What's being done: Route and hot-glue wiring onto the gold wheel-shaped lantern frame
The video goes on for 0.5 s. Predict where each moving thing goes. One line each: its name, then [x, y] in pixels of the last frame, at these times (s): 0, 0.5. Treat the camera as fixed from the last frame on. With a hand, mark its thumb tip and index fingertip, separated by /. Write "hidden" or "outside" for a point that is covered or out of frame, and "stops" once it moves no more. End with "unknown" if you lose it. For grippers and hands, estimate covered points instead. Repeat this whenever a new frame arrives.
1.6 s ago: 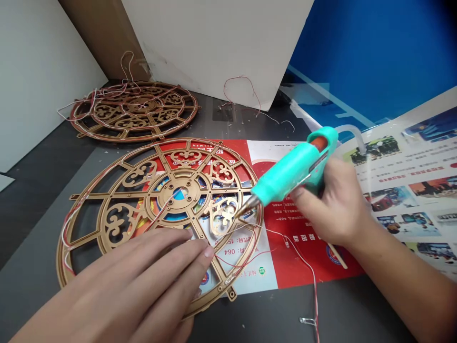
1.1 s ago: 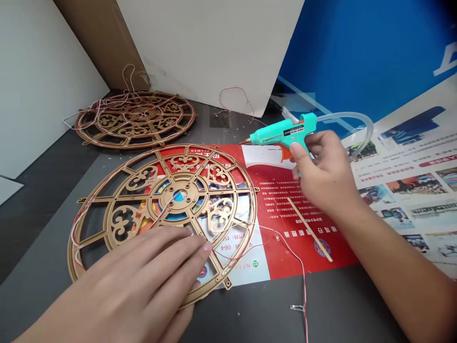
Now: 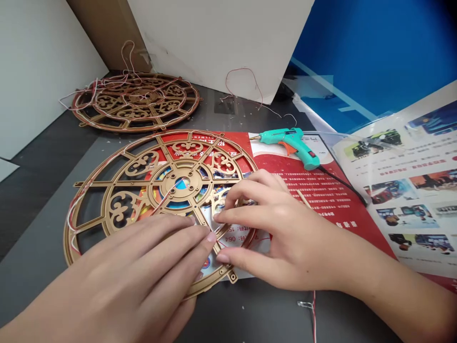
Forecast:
right hand: [212, 249]/[214, 238] [219, 229]/[218, 246]

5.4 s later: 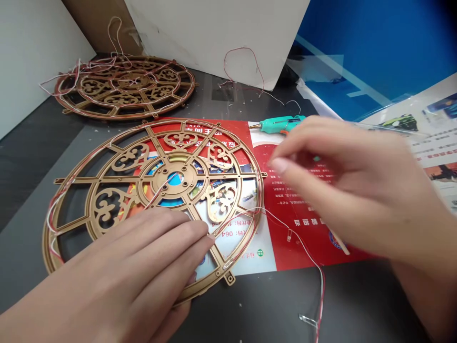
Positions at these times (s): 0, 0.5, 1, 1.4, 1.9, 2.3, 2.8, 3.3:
thin wooden stick: [337, 238] [320, 207] [307, 181] [298, 164] [272, 231] [268, 230] [277, 236] [274, 238]
left hand: [184, 277]/[212, 258] [185, 278]/[211, 256] [186, 276]/[213, 255] [184, 273]/[214, 248] [184, 274]/[218, 255] [185, 273]/[216, 257] [180, 273]/[218, 259] [181, 274]/[219, 261]

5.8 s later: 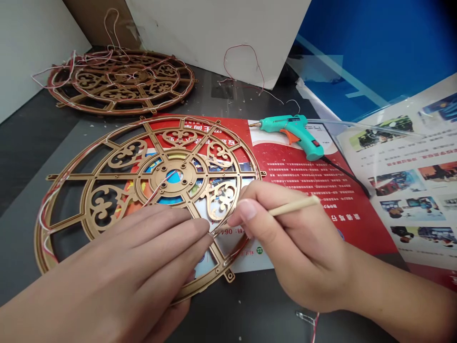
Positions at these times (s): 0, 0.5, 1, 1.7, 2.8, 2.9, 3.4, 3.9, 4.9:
thin wooden stick: [270, 213] [255, 217] [254, 219] [255, 217] [264, 214] [264, 214] [255, 219] [260, 214] [259, 214]
right hand: [227, 198]/[257, 242] [208, 218]/[246, 241] [212, 209]/[244, 245] [208, 209]/[246, 240] [228, 202]/[250, 244] [226, 201]/[249, 243] [210, 216]/[246, 245] [218, 197]/[245, 236] [221, 197]/[240, 239]

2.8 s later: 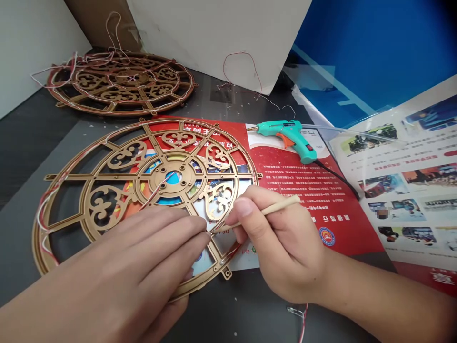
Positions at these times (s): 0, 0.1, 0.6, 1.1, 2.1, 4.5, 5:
thin wooden stick: [260, 213] [260, 214] [252, 218] [256, 213] [256, 213] [251, 220] [263, 212]
left hand: [183, 282]/[206, 253] [183, 282]/[206, 252] [182, 280]/[210, 252] [178, 279]/[202, 255] [178, 280]/[203, 256] [174, 280]/[192, 270] [182, 286]/[203, 274]
right hand: [226, 201]/[246, 242] [224, 201]/[245, 241] [209, 215]/[243, 243] [217, 197]/[242, 235] [219, 197]/[237, 237] [215, 212]/[237, 244] [226, 197]/[245, 239]

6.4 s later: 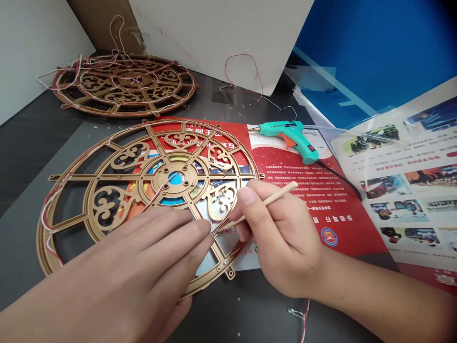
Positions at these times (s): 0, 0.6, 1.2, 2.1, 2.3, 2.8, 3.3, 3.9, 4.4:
thin wooden stick: [258, 206] [255, 211] [254, 214] [252, 221] [257, 224] [260, 218] [256, 218] [258, 217] [250, 215]
right hand: [225, 183]/[244, 229] [214, 200]/[246, 236] [213, 207]/[243, 239] [214, 218]/[247, 247] [220, 214]/[249, 248] [215, 205]/[243, 245] [223, 205]/[241, 244] [223, 203]/[241, 242] [205, 207]/[235, 239]

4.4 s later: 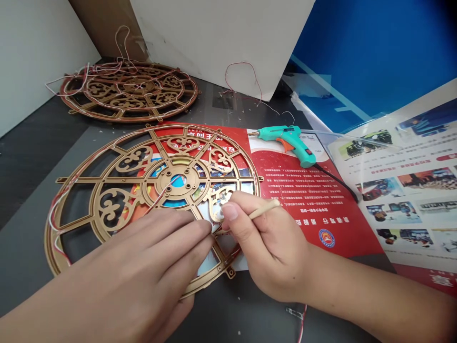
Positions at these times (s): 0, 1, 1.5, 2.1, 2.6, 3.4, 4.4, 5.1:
left hand: [183, 272]/[207, 258] [188, 276]/[214, 255] [184, 275]/[210, 256] [186, 275]/[212, 259] [184, 275]/[211, 258] [184, 273]/[214, 254] [184, 274]/[219, 257] [186, 272]/[220, 252]
right hand: [207, 209]/[235, 240] [209, 211]/[245, 242] [210, 211]/[247, 242] [216, 205]/[237, 240] [211, 209]/[243, 241] [209, 207]/[239, 240] [229, 198]/[243, 241] [225, 204]/[242, 234]

